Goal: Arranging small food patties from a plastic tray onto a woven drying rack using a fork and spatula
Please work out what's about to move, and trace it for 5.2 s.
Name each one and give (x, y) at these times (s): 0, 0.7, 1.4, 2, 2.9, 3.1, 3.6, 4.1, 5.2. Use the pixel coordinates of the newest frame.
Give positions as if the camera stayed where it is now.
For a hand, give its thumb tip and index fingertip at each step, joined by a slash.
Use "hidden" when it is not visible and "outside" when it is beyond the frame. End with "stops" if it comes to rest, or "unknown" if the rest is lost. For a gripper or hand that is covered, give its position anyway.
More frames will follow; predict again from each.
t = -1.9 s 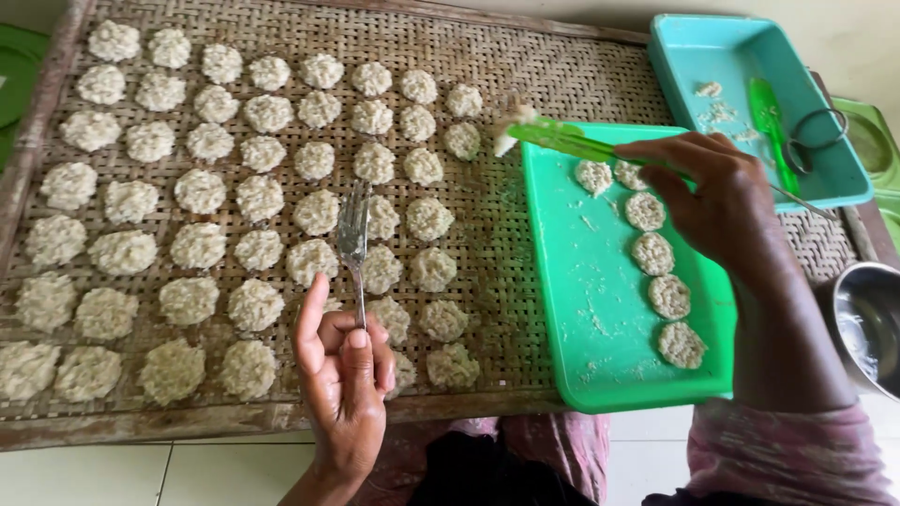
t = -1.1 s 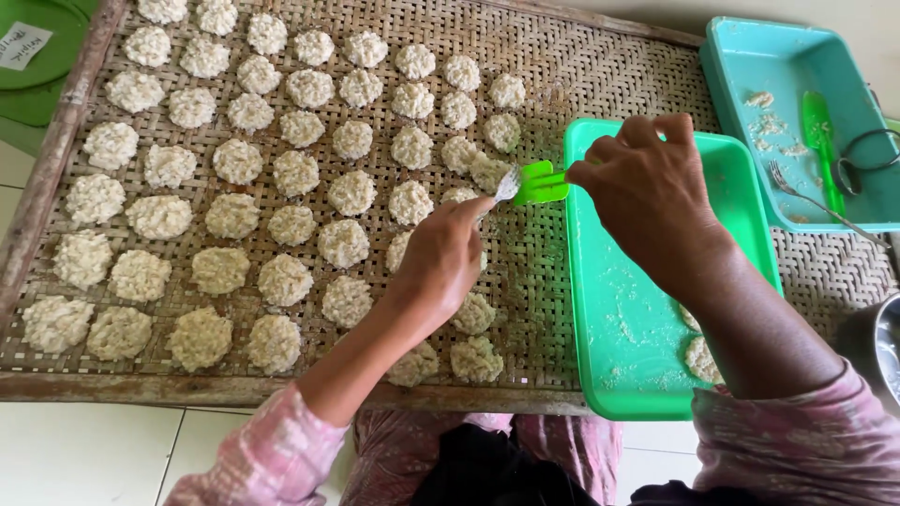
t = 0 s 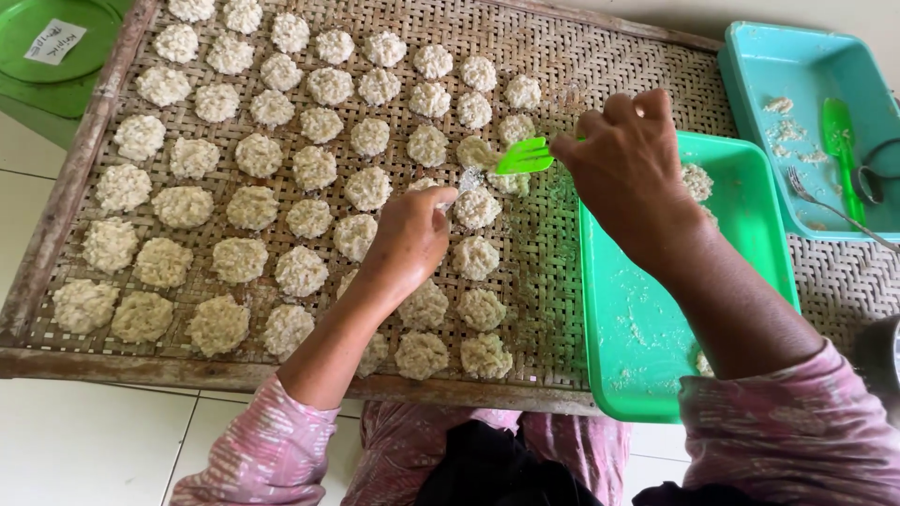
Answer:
metal fork: (463, 188) (472, 192) (479, 190) (478, 185) (481, 182) (481, 190) (488, 184) (483, 189) (491, 188)
green plastic spatula: (548, 152) (546, 144) (570, 165) (600, 152) (599, 160) (593, 156) (573, 158) (606, 164) (595, 159)
left hand: (434, 223)/(454, 193) (445, 220)/(463, 193) (454, 221)/(471, 190) (445, 220)/(468, 191) (453, 219)/(470, 189) (453, 222)/(472, 192) (456, 217)/(477, 188) (454, 221)/(473, 191) (462, 221)/(480, 194)
right hand: (593, 155)/(590, 153) (598, 135)/(594, 145) (613, 164)/(607, 165) (635, 138)/(617, 145) (657, 165)/(622, 157) (640, 176)/(614, 155) (619, 153)/(590, 155) (663, 183)/(630, 163) (649, 161)/(617, 155)

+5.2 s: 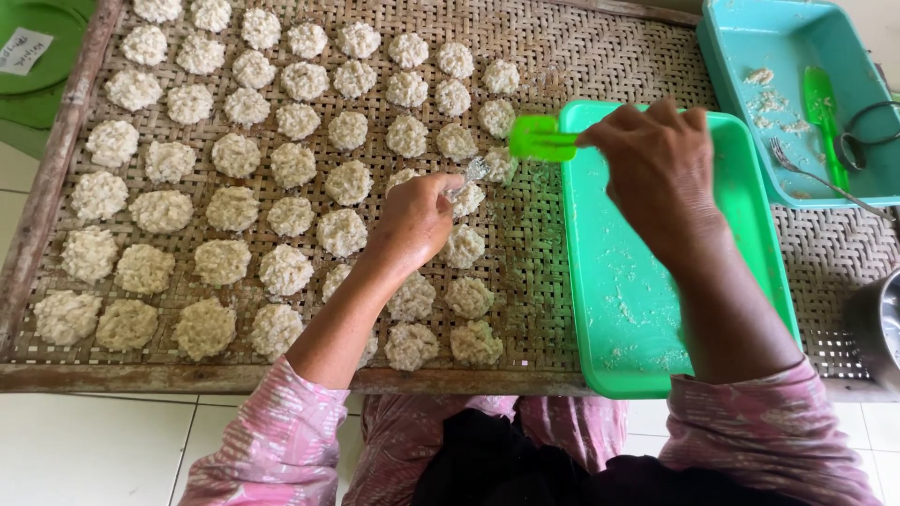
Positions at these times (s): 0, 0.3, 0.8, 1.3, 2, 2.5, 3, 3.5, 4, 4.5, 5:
metal fork: (468, 174) (474, 171) (603, 251) (607, 256) (615, 264) (616, 262) (615, 259) (610, 270) (447, 234) (496, 238) (486, 230)
green plastic spatula: (571, 139) (573, 150) (794, 221) (722, 220) (726, 195) (703, 190) (686, 172) (672, 175) (636, 221) (575, 210) (563, 196)
small rice patty: (626, 159) (626, 159) (626, 159) (626, 159) (626, 159) (626, 159) (626, 148) (615, 138) (542, 206) (502, 206) (503, 205)
left hand: (440, 210)/(457, 181) (445, 209)/(462, 175) (564, 311)/(575, 250) (594, 318)/(570, 265) (597, 320)/(582, 270) (592, 318)/(579, 266) (590, 318)/(579, 261) (585, 327)/(574, 266) (430, 287)/(422, 234) (469, 286)/(483, 242) (453, 275)/(473, 234)
right hand: (626, 139)/(593, 134) (627, 150)/(591, 146) (851, 261)/(832, 234) (767, 261)/(742, 222) (762, 218)/(746, 197) (756, 224)/(716, 189) (735, 191)/(697, 172) (694, 199)/(679, 177) (674, 235)/(653, 207) (602, 213)/(584, 199) (604, 184)/(580, 180)

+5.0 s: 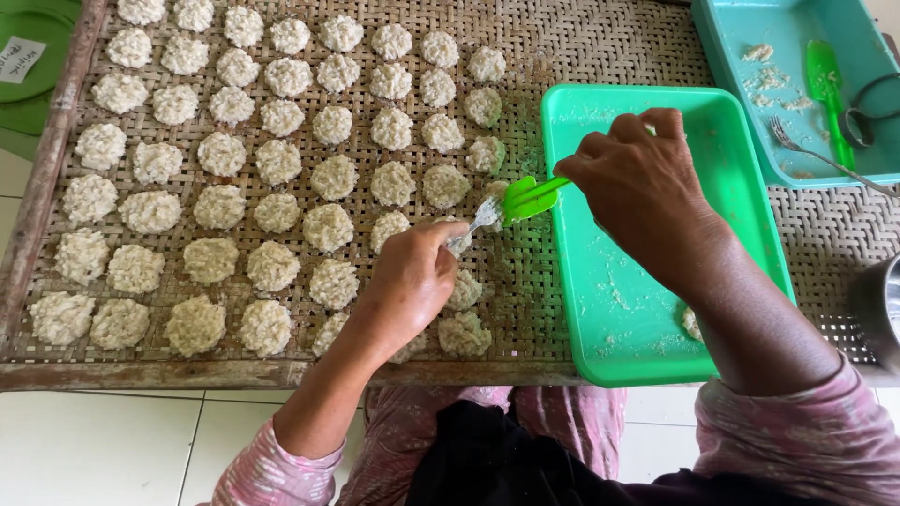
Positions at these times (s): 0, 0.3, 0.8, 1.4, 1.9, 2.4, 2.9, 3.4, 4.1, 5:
metal fork: (477, 222) (476, 228) (469, 196) (474, 212) (479, 202) (456, 192) (474, 235) (470, 211) (474, 208) (472, 247)
green plastic spatula: (553, 186) (545, 180) (539, 182) (550, 173) (554, 170) (563, 167) (561, 185) (546, 190) (564, 188) (563, 165)
left hand: (446, 269)/(464, 227) (451, 271)/(466, 230) (445, 230)/(462, 195) (444, 241)/(464, 215) (446, 231)/(468, 206) (418, 233)/(439, 201) (438, 270)/(461, 242) (434, 248)/(460, 221) (436, 246)/(459, 219) (439, 290)/(461, 257)
right hand: (594, 172)/(570, 169) (579, 165)/(566, 169) (569, 161)/(565, 171) (584, 149)/(565, 153) (594, 145)/(573, 149) (608, 170)/(590, 150) (609, 192)/(585, 173) (596, 192)/(576, 181) (603, 181)/(588, 173) (598, 151)/(592, 145)

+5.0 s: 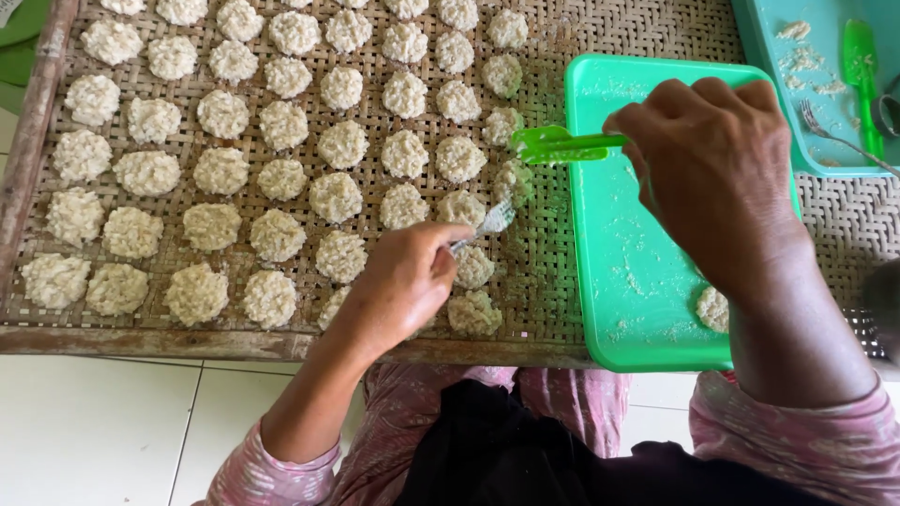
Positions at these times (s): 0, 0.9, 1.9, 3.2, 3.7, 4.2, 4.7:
metal fork: (484, 226) (479, 221) (478, 211) (470, 210) (472, 209) (490, 208) (630, 280)
green plastic spatula: (588, 143) (576, 171) (578, 175) (576, 178) (587, 169) (584, 178) (869, 280)
left hand: (447, 270)/(472, 236) (444, 261)/(466, 227) (447, 255)/(465, 218) (437, 253)/(461, 216) (440, 255)/(462, 217) (450, 259)/(471, 222) (577, 342)/(602, 286)
right hand: (628, 129)/(622, 123) (621, 159)/(611, 153) (634, 160)/(615, 160) (644, 165)/(606, 160) (650, 166)/(621, 152) (619, 179)/(610, 170) outside

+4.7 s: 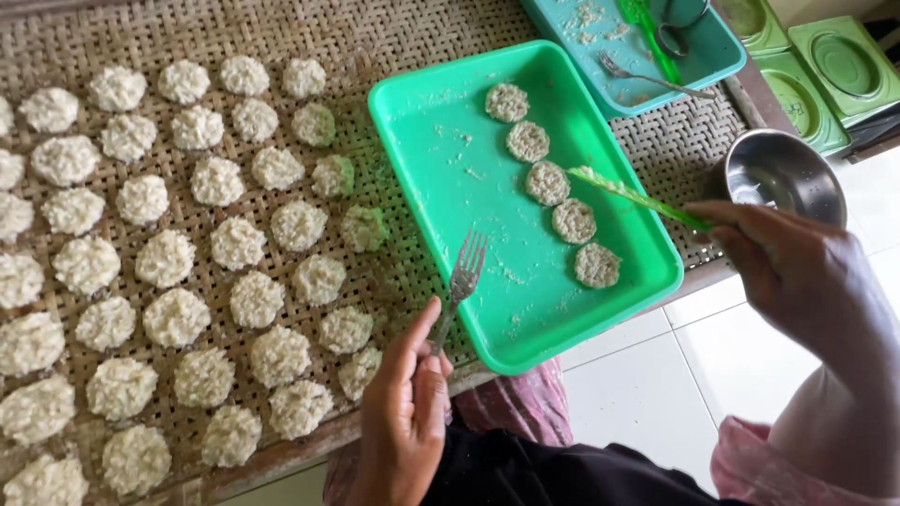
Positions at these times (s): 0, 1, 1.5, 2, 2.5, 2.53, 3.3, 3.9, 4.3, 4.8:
metal fork: (458, 290) (497, 272) (442, 351) (437, 352) (433, 351) (434, 351) (435, 350) (432, 353) (432, 347) (436, 343)
green plastic spatula: (654, 205) (543, 113) (414, 204) (377, 230) (382, 237) (381, 236) (371, 231) (351, 217) (369, 228) (509, 122)
left hand: (433, 372)/(433, 308) (487, 346)/(482, 294) (425, 421)/(408, 387) (422, 422)/(402, 385) (422, 420)/(397, 383) (423, 420)/(398, 383) (422, 419)/(402, 382) (419, 420)/(397, 385) (418, 418)/(394, 384) (418, 409)/(402, 377)
right hand: (724, 239)/(702, 210) (565, 132)/(552, 110) (463, 215)/(419, 184) (417, 237)/(383, 218) (429, 238)/(394, 228) (429, 238)/(394, 227) (416, 230)/(381, 220) (387, 211)/(359, 203) (406, 224)/(379, 216) (560, 138)/(536, 109)

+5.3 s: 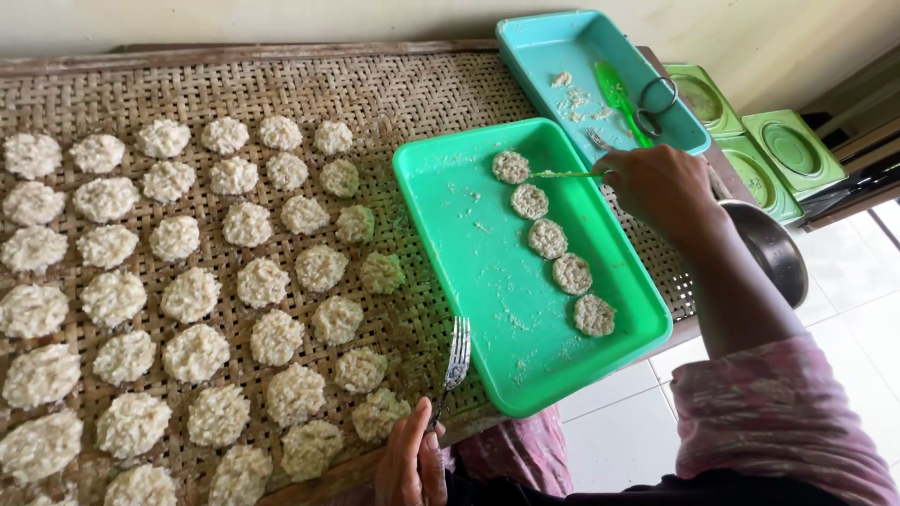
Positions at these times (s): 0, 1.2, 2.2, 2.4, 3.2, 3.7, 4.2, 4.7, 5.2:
metal fork: (451, 378) (466, 384) (461, 381) (455, 377) (428, 388) (239, 405) (356, 374) (363, 373) (336, 347)
green plastic spatula: (584, 174) (552, 159) (548, 181) (545, 180) (543, 172) (484, 301) (420, 312) (407, 315) (404, 315)
small rice patty: (510, 167) (510, 167) (510, 167) (504, 168) (501, 137) (409, 316) (380, 331) (372, 331) (380, 340)
left hand: (434, 442)/(423, 403) (448, 458)/(432, 416) (448, 465)/(430, 422) (431, 447)/(420, 410) (414, 462)/(394, 422) (251, 492)/(189, 449) (341, 450)/(348, 408) (348, 458)/(354, 400) (319, 407)/(314, 356)
right hand: (613, 177)/(603, 169) (592, 165)/(567, 155) (576, 175)/(567, 172) (570, 179)/(559, 174) (564, 199)/(555, 174) (524, 308)/(498, 285) (463, 294)/(432, 293) (447, 299)/(420, 295) (439, 291)/(432, 300)

